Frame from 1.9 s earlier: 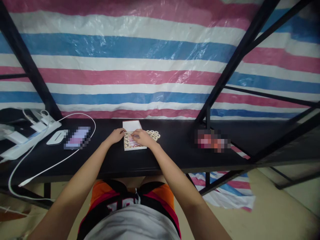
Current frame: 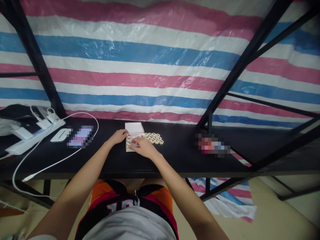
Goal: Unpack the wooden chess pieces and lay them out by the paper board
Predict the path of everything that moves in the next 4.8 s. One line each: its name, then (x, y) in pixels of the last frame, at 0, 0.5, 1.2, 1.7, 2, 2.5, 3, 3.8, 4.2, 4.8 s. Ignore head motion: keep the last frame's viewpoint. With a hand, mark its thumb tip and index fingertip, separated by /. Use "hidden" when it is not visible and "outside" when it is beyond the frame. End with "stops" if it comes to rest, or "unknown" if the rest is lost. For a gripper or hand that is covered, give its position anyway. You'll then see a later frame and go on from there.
black-marked wooden chess piece: hidden (133, 139) (163, 137) (163, 136) (163, 136) (163, 136) hidden hidden hidden hidden
black-marked wooden chess piece: hidden hidden hidden hidden (132, 145) (137, 146) (164, 135) (165, 140) (165, 140) hidden
black-marked wooden chess piece: hidden hidden hidden hidden hidden hidden hidden hidden (131, 137) (166, 143)
right hand: (131, 147)/(132, 145) (136, 140)/(136, 137) (165, 136)/(162, 136) (138, 146)/(134, 142) (134, 148)/(131, 145) (136, 147)/(136, 148) (165, 134)/(164, 132) (141, 138)/(140, 138) (133, 138)/(133, 137) (167, 145)/(166, 144)

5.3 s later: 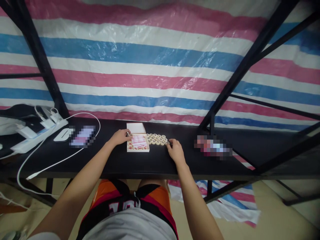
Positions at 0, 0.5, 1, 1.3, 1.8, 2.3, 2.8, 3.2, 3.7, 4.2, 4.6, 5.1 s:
black-marked wooden chess piece: (129, 135) (139, 135) (165, 129) (161, 133) (156, 133) stops
left hand: (132, 137)/(131, 135) (137, 138)/(137, 134) (130, 130)/(130, 127) (129, 133)/(129, 133) (129, 134)/(130, 135) (132, 135)/(131, 136) (137, 142)/(136, 137) (137, 140)/(136, 137) (137, 141)/(135, 137) (136, 137)/(136, 137) (134, 131)/(135, 132) (136, 132)/(135, 130)
right hand: (168, 143)/(168, 140) (142, 137)/(141, 135) (165, 130)/(166, 129) (166, 133)/(166, 132) (159, 130)/(154, 132) (167, 130)/(165, 129) (165, 133)/(163, 131) stops

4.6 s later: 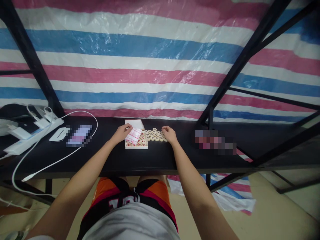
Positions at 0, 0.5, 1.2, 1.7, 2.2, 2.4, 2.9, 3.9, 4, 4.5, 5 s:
folded paper board: (134, 135) (133, 136) (135, 135) (135, 132) (136, 126) (131, 122) (117, 125) (120, 126) stops
left hand: (132, 128)/(133, 130) (134, 129)/(133, 127) (135, 131)/(136, 128) (133, 128)/(133, 126) (133, 127)/(133, 128) (128, 124)/(127, 126) (114, 126)/(114, 124) (131, 134)/(129, 134) (131, 134)/(129, 135) (131, 133)/(130, 133) (123, 133)/(121, 134)
right hand: (163, 130)/(162, 128) (163, 129)/(162, 128) (150, 129)/(149, 126) (140, 133)/(139, 131) (140, 126)/(140, 127) (149, 124)/(148, 122) (153, 125)/(153, 122) (140, 135)/(141, 137) stops

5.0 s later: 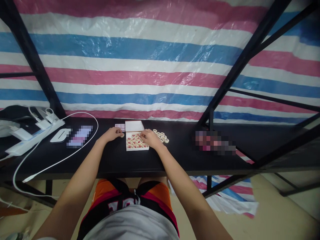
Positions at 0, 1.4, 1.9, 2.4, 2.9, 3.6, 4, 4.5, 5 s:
red-marked wooden chess piece: hidden (128, 137) (118, 140) (123, 139) stops
red-marked wooden chess piece: hidden hidden hidden hidden (130, 143) (121, 142) (124, 142) stops
red-marked wooden chess piece: hidden hidden hidden hidden hidden hidden hidden (131, 133) (134, 154)
left hand: (124, 134)/(122, 135) (132, 140)/(131, 138) (119, 139)/(116, 139) (125, 136)/(121, 139) (131, 145)/(130, 143) (123, 143)/(122, 141) (126, 139)/(122, 139) (125, 126)/(124, 128) (132, 157)/(134, 154)
right hand: (142, 136)/(141, 137) (142, 136)/(141, 137) (142, 136)/(140, 137) (142, 136)/(140, 137) (142, 136)/(140, 137) (142, 136)/(140, 137) (135, 135)/(135, 135) (131, 136)/(131, 133) (136, 155)/(133, 153)

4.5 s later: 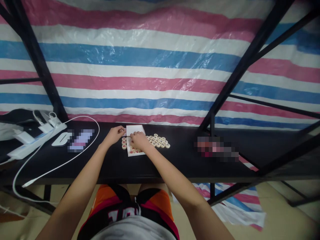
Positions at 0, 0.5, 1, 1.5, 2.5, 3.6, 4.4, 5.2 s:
red-marked wooden chess piece: (131, 137) (135, 158) (133, 162) (129, 160) (125, 150) stops
left hand: (126, 130)/(125, 132) (133, 162)/(135, 159) (133, 164)/(133, 162) (128, 163)/(129, 161) (126, 157)/(127, 150) (127, 158)/(130, 150) (128, 159)/(132, 153) (128, 159)/(132, 153)
right hand: (132, 140)/(132, 137) (137, 160)/(133, 158) (134, 160)/(132, 159) (135, 163)/(130, 161) (137, 158)/(136, 149) (136, 159)/(135, 151) (137, 159)/(135, 151) (138, 158)/(136, 151)

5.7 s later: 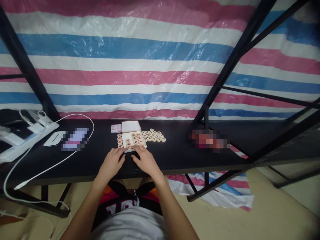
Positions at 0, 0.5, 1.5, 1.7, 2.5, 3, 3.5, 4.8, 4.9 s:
red-marked wooden chess piece: hidden hidden hidden hidden (129, 145) (112, 147) (112, 137) (114, 133) (115, 134)
left hand: (124, 155)/(127, 149) (128, 149)/(131, 147) (132, 149)/(131, 148) (132, 149)/(131, 147) (127, 146)/(130, 145) (112, 143)/(114, 142) (111, 133)/(111, 135) (116, 141)/(116, 138) (116, 142)/(116, 140)
right hand: (133, 155)/(130, 147) (140, 152)/(134, 144) (139, 151)/(134, 146) (139, 151)/(134, 146) (139, 151)/(134, 147) (138, 150)/(134, 148) (134, 153)/(130, 147) stops

